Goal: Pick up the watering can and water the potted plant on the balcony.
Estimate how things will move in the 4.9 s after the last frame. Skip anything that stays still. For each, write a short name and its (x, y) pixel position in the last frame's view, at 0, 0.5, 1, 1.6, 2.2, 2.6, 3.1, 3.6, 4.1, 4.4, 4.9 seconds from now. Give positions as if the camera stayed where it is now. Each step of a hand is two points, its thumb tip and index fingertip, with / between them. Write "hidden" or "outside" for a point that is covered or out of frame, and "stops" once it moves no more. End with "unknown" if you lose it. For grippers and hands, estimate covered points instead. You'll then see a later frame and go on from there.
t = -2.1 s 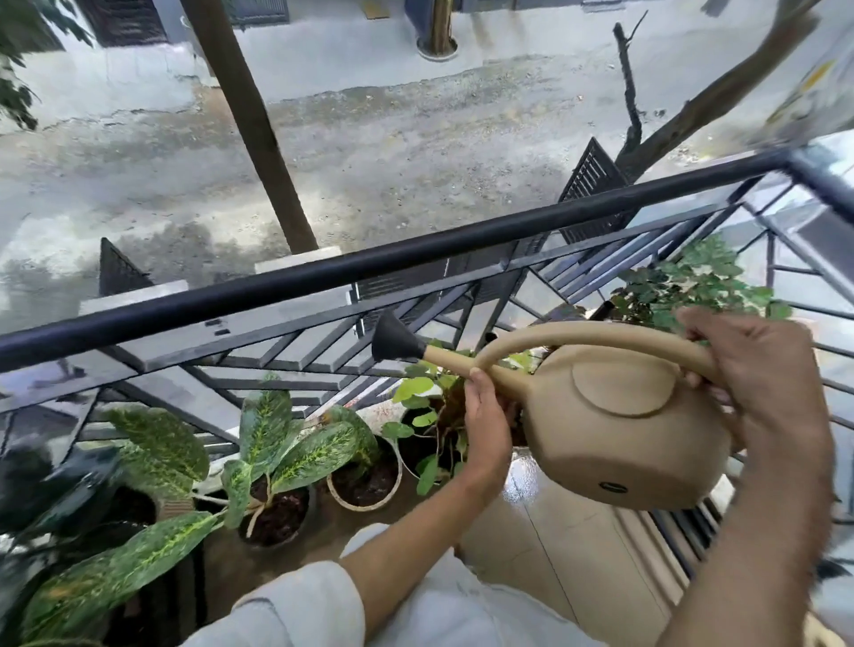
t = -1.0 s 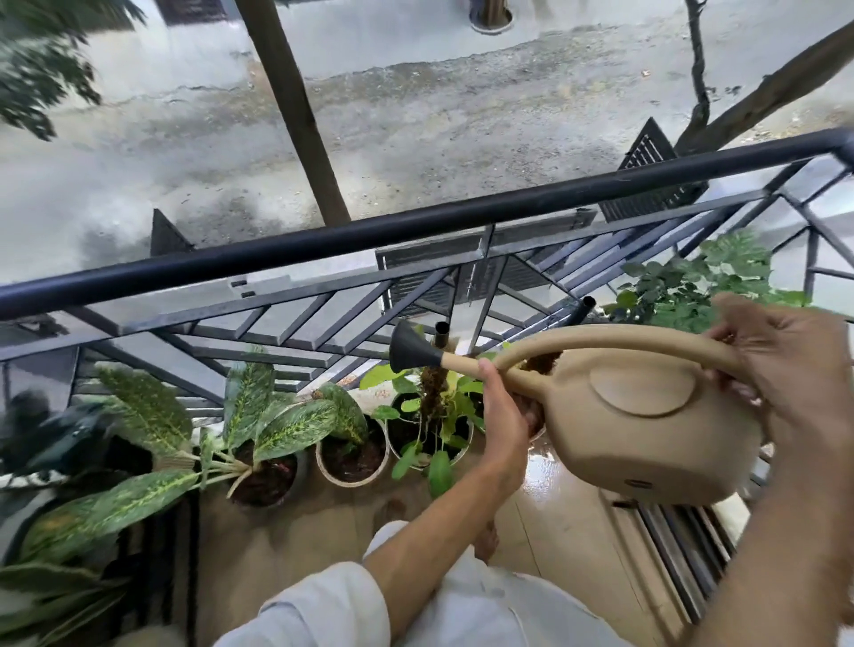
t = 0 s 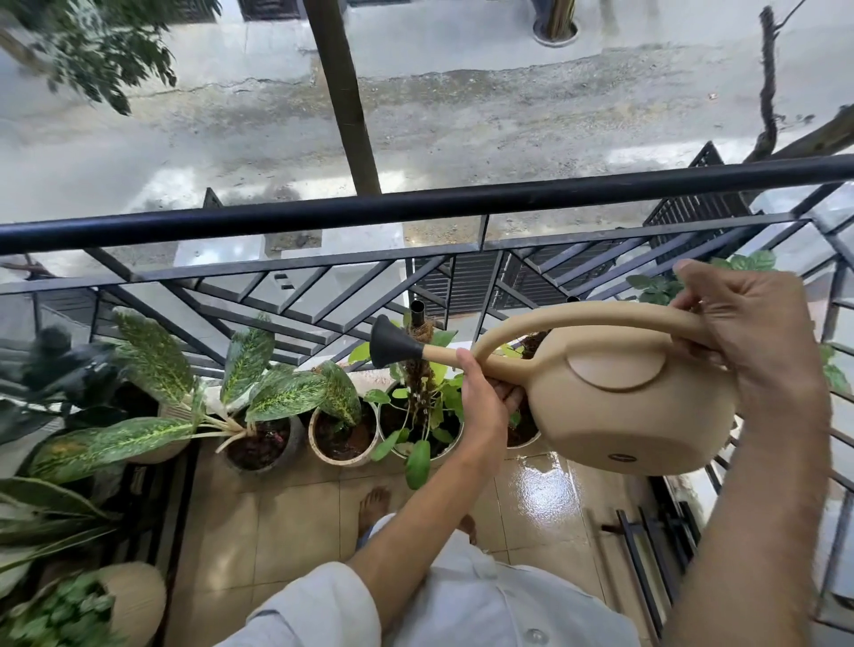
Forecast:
beige watering can with black nozzle: (627, 392) (579, 381) (565, 386) (660, 433) outside outside (788, 359) (793, 376) (833, 429) outside outside
left hand: (460, 348)/(489, 352) (433, 322)/(465, 330) (463, 271)/(491, 287) (540, 309)/(569, 333) (673, 344)/(693, 367) (653, 333)/(681, 350) (631, 279)/(658, 308) (651, 289)/(675, 316) (671, 320)/(688, 349) (681, 343)/(705, 369) (664, 354)/(685, 376)
right hand: (684, 253)/(668, 300) (644, 238)/(625, 292) (736, 280)/(690, 332) (831, 331)/(791, 376) outside outside outside outside outside outside outside

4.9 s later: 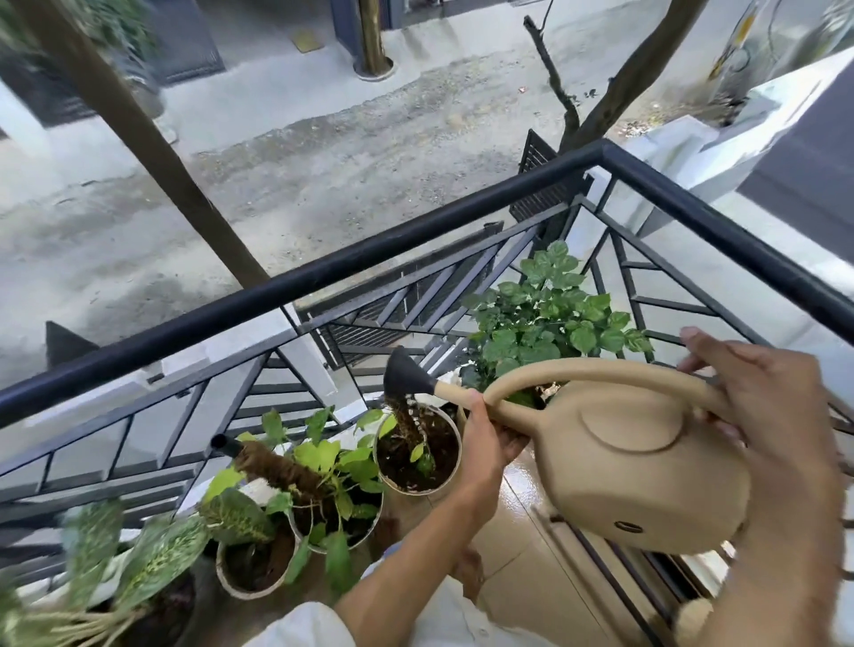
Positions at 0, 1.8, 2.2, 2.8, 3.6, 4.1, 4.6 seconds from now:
beige watering can with black nozzle: (638, 459) (606, 455) (587, 457) (569, 476) (571, 525) (626, 506) (631, 509)
left hand: (476, 396)/(506, 404) (554, 403)/(562, 416) (538, 392)/(553, 416) (541, 426)/(546, 427) (575, 495)/(561, 491) (613, 463)/(612, 467) (554, 448)/(547, 456)
right hand: (697, 322)/(683, 359) (628, 403)/(630, 398) (604, 408)/(606, 404) (599, 494)/(610, 513) (580, 574)/(578, 574) (634, 538)/(629, 539) (651, 526)/(664, 526)

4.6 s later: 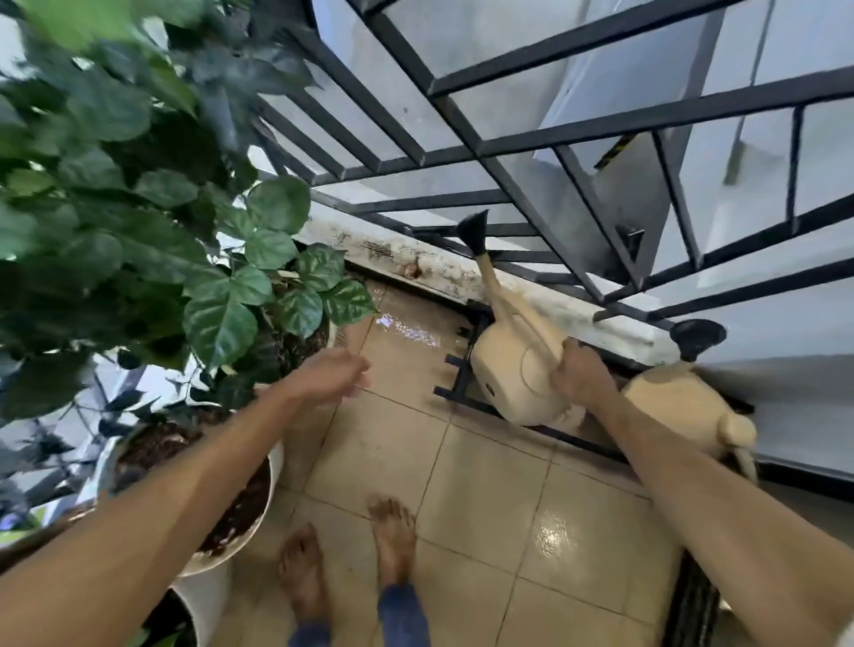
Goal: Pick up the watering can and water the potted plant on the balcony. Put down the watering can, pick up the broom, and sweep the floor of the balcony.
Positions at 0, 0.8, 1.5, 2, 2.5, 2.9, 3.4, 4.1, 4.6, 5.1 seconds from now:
beige watering can with black nozzle: (520, 365) (517, 341) stops
left hand: (364, 363)/(363, 383) outside unknown
right hand: (556, 371)/(570, 354) outside unknown

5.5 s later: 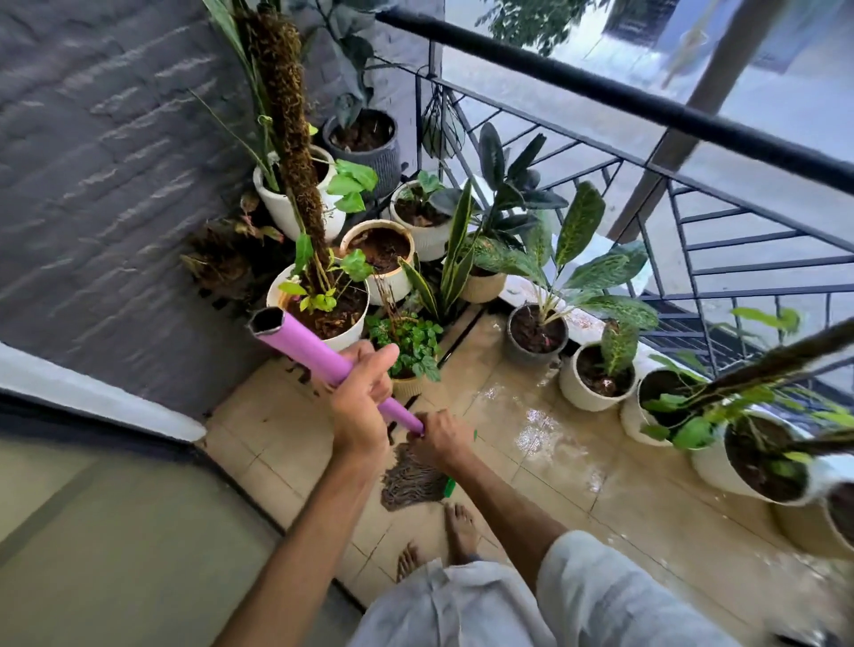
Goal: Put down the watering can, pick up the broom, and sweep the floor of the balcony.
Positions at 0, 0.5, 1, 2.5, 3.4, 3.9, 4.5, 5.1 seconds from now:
mop-style broom with pink handle and green head: (403, 416) (523, 427) (735, 514) (447, 325) (714, 502) (735, 496) (553, 378) (498, 340)
left hand: (399, 351)/(374, 382) (547, 371)/(541, 394) outside (539, 224)/(531, 238) outside/(851, 444) outside outside/(788, 337) (746, 250)/(738, 288)
right hand: (421, 431)/(421, 425) (580, 445)/(580, 447) outside (486, 301)/(488, 308) (851, 498)/(850, 509) outside (662, 382)/(656, 383) (586, 332)/(583, 337)

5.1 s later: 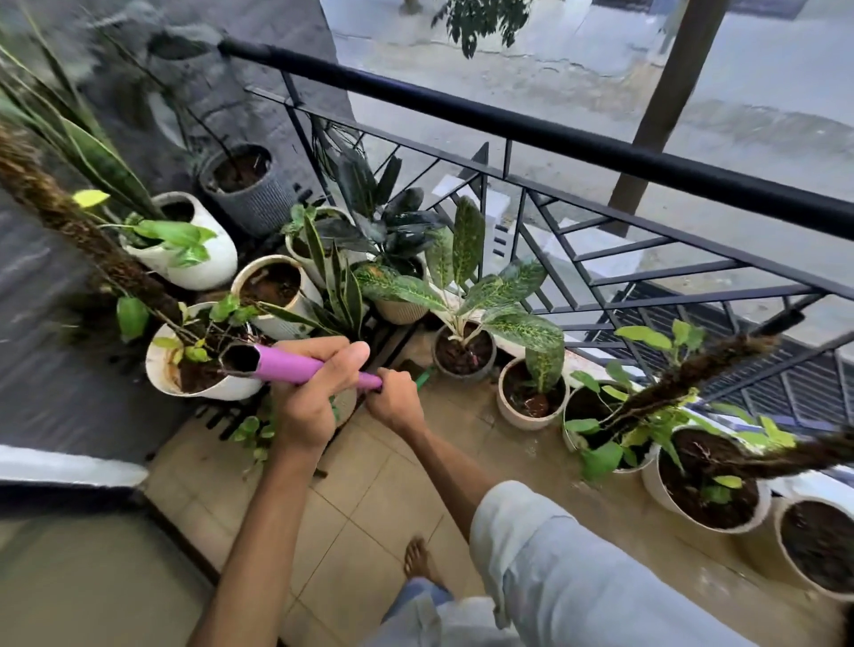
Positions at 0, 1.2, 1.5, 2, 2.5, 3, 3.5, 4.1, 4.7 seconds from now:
mop-style broom with pink handle and green head: (367, 382) (790, 574) (704, 549) (406, 430) (293, 388) (502, 483) (790, 602) (642, 581) (271, 517)
left hand: (363, 339)/(339, 391) (735, 516)/(732, 536) (661, 486)/(645, 525) (373, 371)/(345, 435) (258, 347)/(233, 409) (488, 446)/(457, 488) (764, 532)/(783, 592) (621, 535)/(582, 585) (192, 534)/(164, 596)
right hand: (373, 392)/(379, 395) (805, 590)/(805, 592) (685, 550)/(686, 566) (424, 438)/(430, 440) (330, 396)/(333, 394) (502, 488)/(514, 487) (790, 613)/(793, 615) (632, 574)/(630, 578) (312, 493)/(317, 490)

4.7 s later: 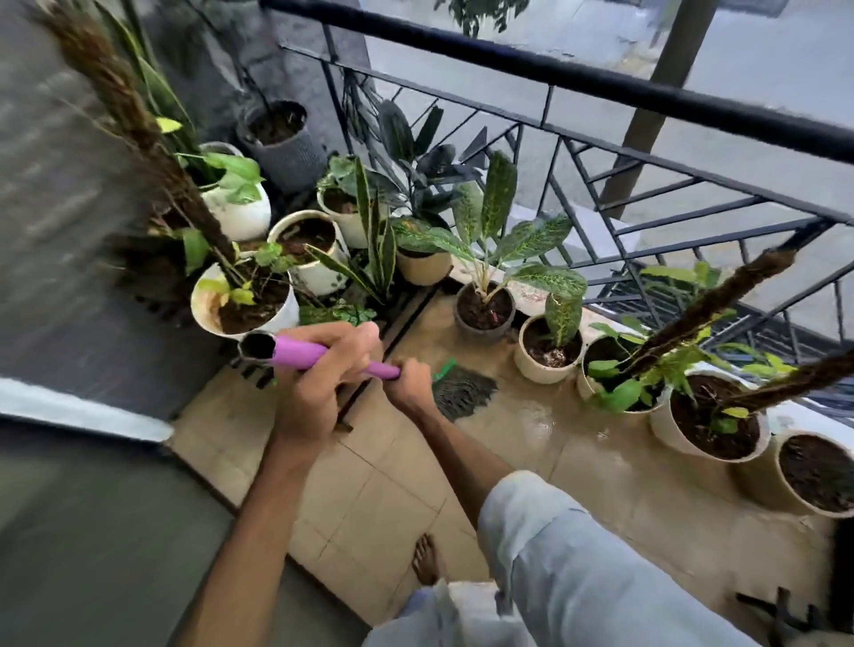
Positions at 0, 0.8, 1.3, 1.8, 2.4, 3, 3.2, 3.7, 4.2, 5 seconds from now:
mop-style broom with pink handle and green head: (383, 371) (561, 499) outside (521, 560) (345, 433) (597, 417) (692, 431) outside (730, 407) (426, 257)
left hand: (372, 326)/(353, 372) (564, 460)/(534, 477) (740, 643)/outside (477, 540)/(446, 590) (311, 433)/(302, 481) (608, 384)/(603, 411) (695, 390)/(693, 411) outside (739, 345)/(743, 371) (433, 160)/(409, 195)
right hand: (392, 379)/(393, 381) (565, 512)/(563, 512) outside (526, 547)/(522, 544) (370, 421)/(370, 421) (592, 428)/(581, 421) (692, 450)/(680, 449) outside (698, 425)/(690, 429) (424, 292)/(424, 294)

